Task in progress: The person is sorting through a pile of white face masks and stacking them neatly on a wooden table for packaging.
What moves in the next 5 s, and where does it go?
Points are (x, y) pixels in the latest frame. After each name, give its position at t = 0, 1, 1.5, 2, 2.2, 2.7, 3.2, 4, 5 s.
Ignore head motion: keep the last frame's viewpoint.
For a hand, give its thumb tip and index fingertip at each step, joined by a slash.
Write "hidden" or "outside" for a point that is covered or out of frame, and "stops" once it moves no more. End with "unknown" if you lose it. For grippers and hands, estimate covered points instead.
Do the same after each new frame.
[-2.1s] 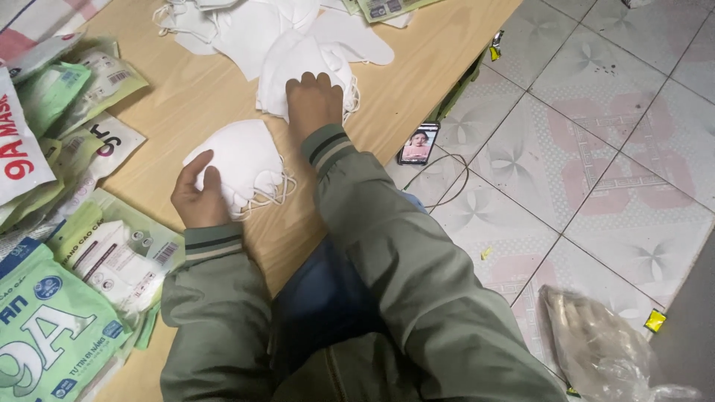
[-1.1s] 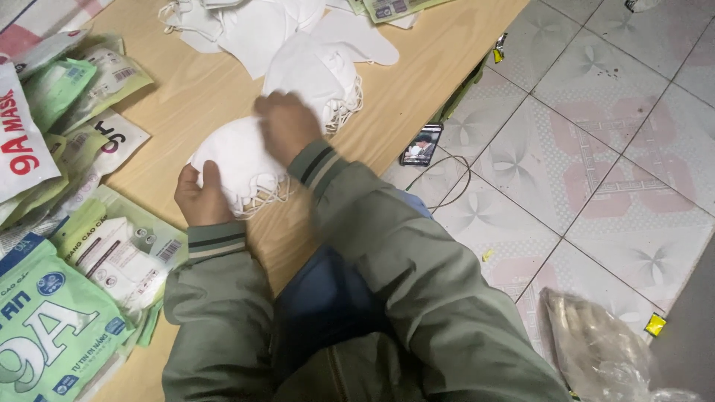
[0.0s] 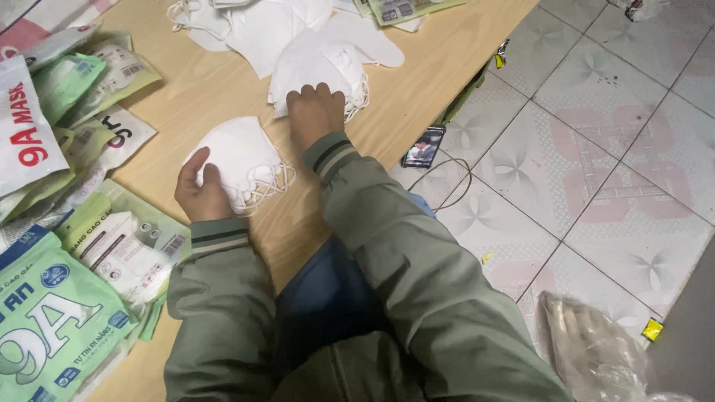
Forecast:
white face mask: (309, 69) (242, 154) hidden hidden hidden hidden hidden hidden hidden
white face mask: hidden (309, 66) (273, 73) (230, 160) (246, 157) hidden hidden hidden hidden
white face mask: hidden hidden hidden hidden (314, 69) (312, 70) (289, 82) (235, 149) hidden
white face mask: hidden hidden hidden hidden hidden hidden hidden (306, 70) (220, 147)
left hand: (206, 165)/(202, 151) (212, 163)/(202, 148) (211, 156)/(215, 149) (204, 161)/(205, 157) (215, 157)/(213, 153) (208, 157)/(199, 150) (205, 169)/(168, 148) (202, 155)/(206, 152) (204, 153)/(214, 153)
right hand: (303, 116)/(297, 110) (304, 98)/(297, 92) (280, 102)/(269, 102) (229, 148)/(231, 136) (291, 109)/(287, 101) (322, 100)/(311, 93) (300, 99)/(296, 96) (298, 96)/(299, 88) (229, 143)/(225, 146)

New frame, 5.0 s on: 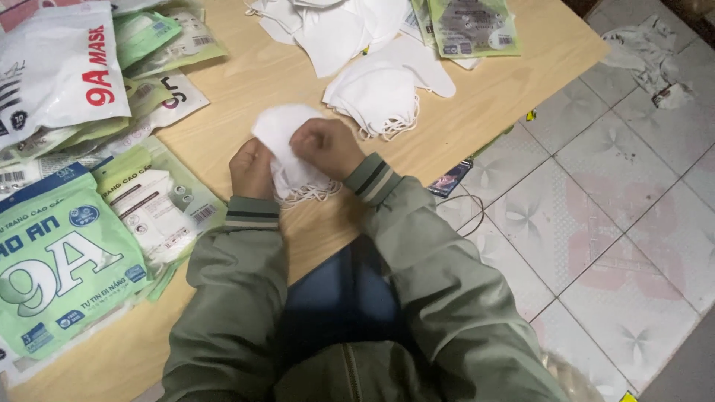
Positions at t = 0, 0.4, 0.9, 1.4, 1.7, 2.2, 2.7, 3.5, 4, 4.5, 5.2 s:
stack of white face masks: (290, 159) (294, 156) (290, 157) (294, 154) (294, 156) (296, 157) (297, 153) (303, 165) (296, 145) stops
white face mask: hidden (363, 87) (366, 83) (288, 134) (291, 148) hidden hidden hidden hidden hidden hidden
white face mask: hidden hidden hidden hidden (363, 86) (346, 86) (293, 138) hidden hidden hidden hidden
white face mask: hidden hidden hidden hidden hidden hidden (352, 79) (289, 119) (292, 129) hidden hidden
white face mask: hidden hidden hidden hidden hidden hidden hidden hidden (356, 77) (332, 73) (294, 136)
left hand: (268, 138)/(275, 140) (261, 136)/(259, 137) (266, 150)/(265, 134) (261, 140)/(262, 138) (264, 145)/(263, 141) (267, 144)/(268, 134) (261, 140)/(267, 141) (244, 134)/(245, 127) (270, 145)/(265, 126) (263, 129)/(266, 127) (266, 145)/(261, 147)
right hand: (299, 135)/(293, 136) (370, 94)/(393, 67) (391, 69)/(394, 65) (315, 112)/(318, 107) (380, 88)/(407, 62) (370, 73)/(374, 71) (357, 87)/(363, 74) (321, 99)/(323, 101) (368, 107)/(372, 89) (336, 90)/(338, 81) (370, 106)/(370, 91)

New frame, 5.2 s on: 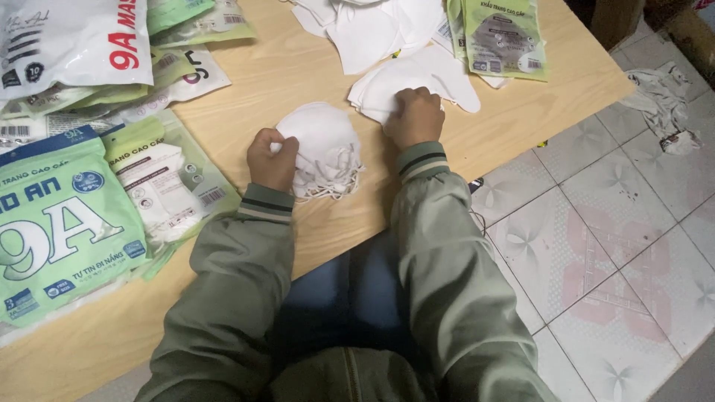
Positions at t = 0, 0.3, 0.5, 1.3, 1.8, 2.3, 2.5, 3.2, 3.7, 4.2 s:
white face mask: (391, 85) (397, 74) (335, 108) (316, 129) hidden hidden hidden hidden hidden hidden
white face mask: hidden hidden hidden (391, 85) (316, 124) (319, 130) hidden hidden hidden hidden
white face mask: hidden hidden hidden hidden hidden (392, 84) (398, 84) (316, 132) (320, 133) hidden
white face mask: hidden hidden hidden hidden hidden hidden hidden hidden (392, 86) (314, 124)
left hand: (287, 140)/(283, 141) (292, 142)/(278, 120) (290, 139)/(288, 117) (288, 127)/(282, 135) (293, 128)/(287, 114) (298, 137)/(269, 103) (301, 138)/(283, 110) (294, 131)/(293, 132) stops
right hand: (397, 115)/(399, 100) (400, 90)/(401, 84) (352, 106)/(352, 95) (386, 110)/(386, 102) (322, 135)/(323, 131) (392, 116)/(394, 99) (401, 109)/(401, 100) (340, 117)/(338, 113) (391, 105)/(391, 101) (308, 144)/(307, 138)

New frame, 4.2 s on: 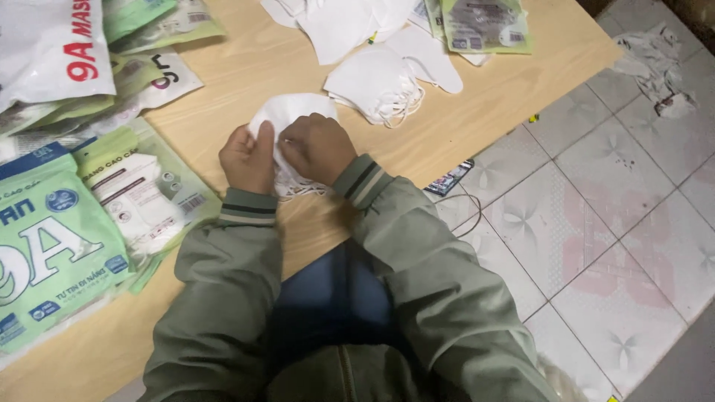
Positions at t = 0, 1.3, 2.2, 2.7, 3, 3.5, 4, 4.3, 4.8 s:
stack of white face masks: (290, 140) (290, 142) (303, 141) (307, 140) (300, 145) (306, 139) (309, 140) (297, 143) (306, 141)
white face mask: (369, 78) (284, 123) (300, 126) hidden hidden hidden hidden hidden hidden
white face mask: hidden (373, 79) (371, 77) (374, 77) (316, 100) (307, 122) hidden hidden hidden
white face mask: hidden hidden hidden hidden (380, 80) (376, 75) (383, 79) (309, 121) (309, 125)
left hand: (264, 128)/(267, 130) (261, 134)/(263, 138) (272, 137)/(247, 113) (273, 137)/(273, 127) (266, 119)/(279, 127) (267, 127)/(270, 126) (275, 133)/(264, 115) (260, 120)/(271, 133) (271, 130)/(271, 125)
right hand: (283, 141)/(282, 135) (290, 126)/(292, 123) (375, 84)/(372, 81) (372, 89)/(371, 90) (316, 114)/(318, 113) (373, 111)/(368, 100) (361, 79)/(355, 75) (282, 134)/(292, 135) (380, 107)/(374, 97)

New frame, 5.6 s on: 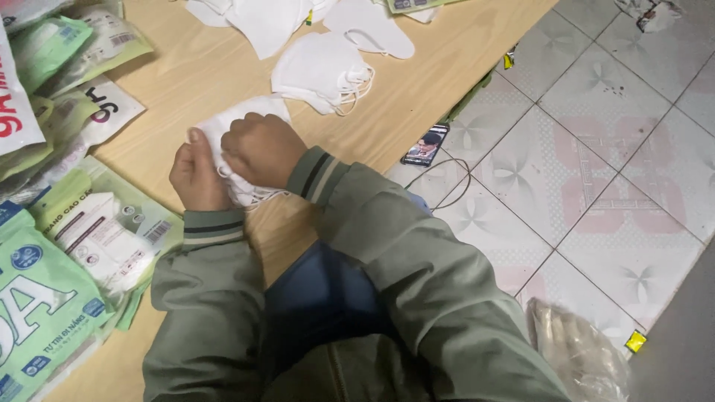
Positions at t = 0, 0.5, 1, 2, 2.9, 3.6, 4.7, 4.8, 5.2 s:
stack of white face masks: (240, 147) (251, 142) (252, 139) (256, 134) (245, 136) (239, 124) (250, 137) (252, 136) (258, 137)
white face mask: (315, 67) (314, 60) (294, 58) (239, 120) hidden hidden hidden hidden hidden
white face mask: hidden hidden hidden (308, 60) (231, 117) (226, 107) hidden hidden hidden
white face mask: hidden hidden hidden hidden (286, 79) (307, 69) (322, 84) (323, 82) (333, 86)
left hand: (192, 137)/(209, 141) (209, 141)/(209, 135) (212, 143)/(180, 123) (219, 133)/(219, 127) (220, 128)/(232, 130) (210, 138)/(208, 133) (222, 151)/(209, 132) (223, 149)/(212, 132) (225, 149)/(217, 134)
right hand: (227, 155)/(229, 150) (330, 96)/(316, 84) (297, 72)/(300, 75) (318, 92)/(315, 83) (238, 137)/(233, 128) (318, 94)/(311, 89) (318, 111)/(318, 98) (322, 108)/(321, 100) (321, 112)/(319, 106)

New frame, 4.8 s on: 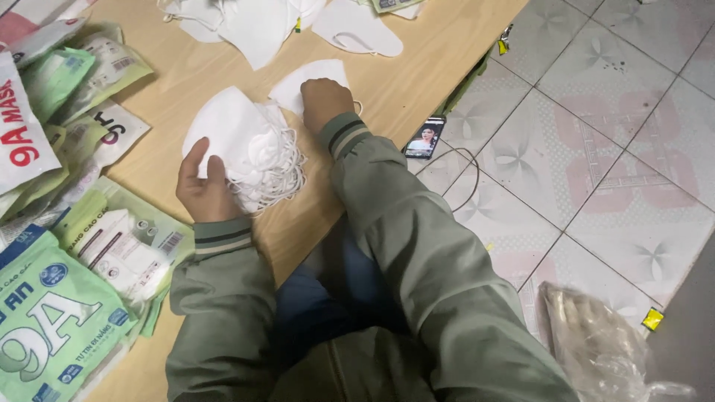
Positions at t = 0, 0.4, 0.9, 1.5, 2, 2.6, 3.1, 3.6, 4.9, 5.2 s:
stack of white face masks: (240, 143) (247, 143) (246, 146) (244, 147) (239, 161) (235, 142) (239, 142) (200, 138) (316, 63) (329, 64)
white face mask: (307, 83) (317, 86) (319, 85) (321, 86) (231, 105) (219, 122) hidden hidden hidden hidden
white face mask: hidden hidden hidden hidden (323, 93) (320, 86) (249, 67) (186, 125) hidden hidden
left hand: (213, 159)/(200, 142) (215, 158)/(206, 144) (212, 158)/(208, 145) (210, 159)/(206, 146) (194, 148)/(211, 144) (217, 154)/(203, 153) (208, 152)/(204, 144) (169, 159)/(155, 146) (230, 163)/(224, 146) (231, 163)/(224, 149)
right hand: (310, 108)/(309, 100) (309, 113)/(306, 107) (312, 121)/(308, 116) (315, 122)/(313, 117) (254, 132)/(247, 121) (316, 118)/(309, 97) (262, 95)/(256, 77) (223, 157)/(219, 142) (326, 84)/(313, 81) (298, 80)/(279, 64)

